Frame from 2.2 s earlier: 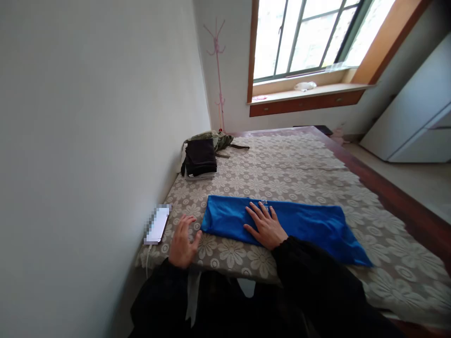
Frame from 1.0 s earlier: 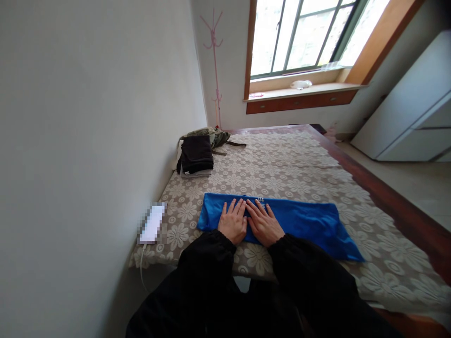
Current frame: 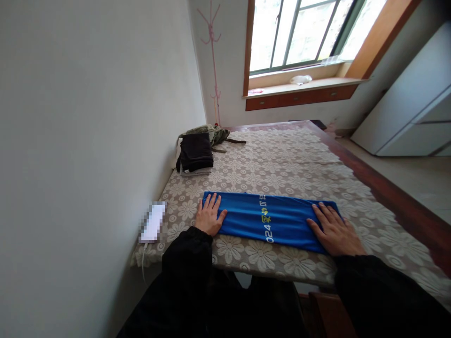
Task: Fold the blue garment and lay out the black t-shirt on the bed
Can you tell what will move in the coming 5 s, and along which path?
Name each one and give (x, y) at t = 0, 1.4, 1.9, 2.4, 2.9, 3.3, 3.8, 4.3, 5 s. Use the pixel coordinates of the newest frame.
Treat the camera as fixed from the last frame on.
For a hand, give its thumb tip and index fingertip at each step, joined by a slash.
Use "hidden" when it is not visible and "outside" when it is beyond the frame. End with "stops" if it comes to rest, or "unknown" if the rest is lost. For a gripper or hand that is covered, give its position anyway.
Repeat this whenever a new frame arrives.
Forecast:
blue sports shirt: (275, 221) (273, 221) (272, 221) (282, 220) (306, 217) (304, 222) stops
left hand: (225, 211)/(222, 196) (204, 227)/(209, 227) (207, 224)/(211, 217) (231, 219)/(217, 201) (294, 248)/(310, 227) (274, 248)/(291, 238) (271, 248)/(290, 234) (270, 251)/(292, 236) (271, 252)/(292, 235)
right hand: (311, 222)/(313, 205) (337, 251)/(327, 231) (216, 226)/(212, 209) (221, 216)/(218, 195) (333, 227)/(332, 212) (339, 231)/(332, 220) (356, 241)/(338, 222) (338, 227)/(339, 208) (340, 225)/(342, 207)

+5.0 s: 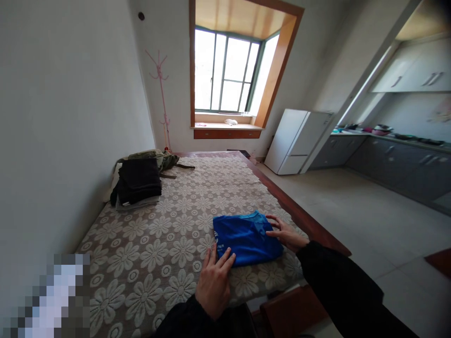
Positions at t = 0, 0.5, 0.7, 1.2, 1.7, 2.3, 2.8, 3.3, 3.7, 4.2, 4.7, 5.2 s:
blue sports shirt: (247, 238) (246, 236) (246, 236) (246, 236) (245, 236) (245, 238) (244, 240) (235, 250) (236, 232) (235, 204) (241, 199) (254, 196)
left hand: (223, 278)/(238, 253) (227, 275)/(240, 254) (227, 274)/(238, 254) (228, 264)/(231, 248) (226, 268)/(231, 249) (225, 269)/(231, 249) (223, 262)/(224, 247) (221, 265)/(223, 252) (222, 264)/(215, 239) (222, 263)/(217, 239) (223, 264)/(220, 241) (226, 267)/(224, 245)
right hand: (266, 233)/(266, 217) (268, 234)/(264, 212) (272, 234)/(263, 213) (271, 236)/(262, 229) (268, 235)/(259, 223) (269, 234)/(258, 222) (250, 224)/(244, 212) (225, 236)/(213, 240) (226, 209)/(223, 210) (234, 189)/(234, 184) (226, 216)/(221, 206) (240, 207)/(235, 198)

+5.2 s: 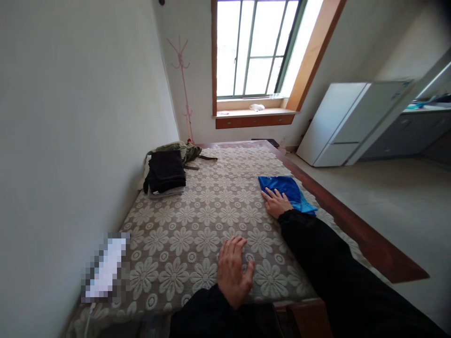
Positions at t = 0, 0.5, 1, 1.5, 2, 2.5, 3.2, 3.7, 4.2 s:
black printed t-shirt: (166, 168) (166, 168) (168, 167) (205, 225) (203, 221) (245, 264) (245, 248) (250, 250) outside
left hand: (250, 264)/(249, 242) (191, 188)/(190, 179) (162, 161)/(162, 161) (188, 231)/(199, 226) (180, 224)/(187, 220) (214, 280)/(219, 252) (187, 245)/(188, 245) (198, 248)/(199, 248) unknown
right hand: (267, 203)/(261, 193) (263, 203)/(261, 192) (261, 203)/(262, 193) (260, 214)/(253, 208) (206, 246)/(205, 243) (275, 229)/(272, 230) (300, 212)/(295, 209) (307, 227)/(304, 226) unknown

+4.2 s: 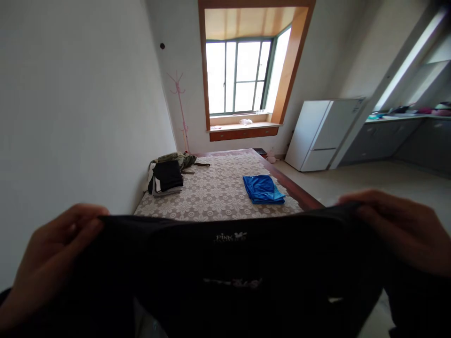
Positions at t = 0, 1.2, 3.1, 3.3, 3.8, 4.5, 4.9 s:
black printed t-shirt: (233, 282) (217, 229) (216, 229) (215, 227) (216, 231) (217, 231) (218, 236)
left hand: (111, 218)/(112, 215) (164, 254)/(163, 249) (158, 215)/(145, 204) (187, 212)/(180, 194) (169, 243)/(172, 234) (164, 242)/(167, 238) (173, 200)/(174, 199)
right hand: (349, 204)/(331, 204) (269, 234)/(269, 224) (267, 206)/(270, 188) (248, 213)/(247, 189) (264, 228)/(255, 218) (265, 227)/(261, 224) (247, 191)/(246, 191)

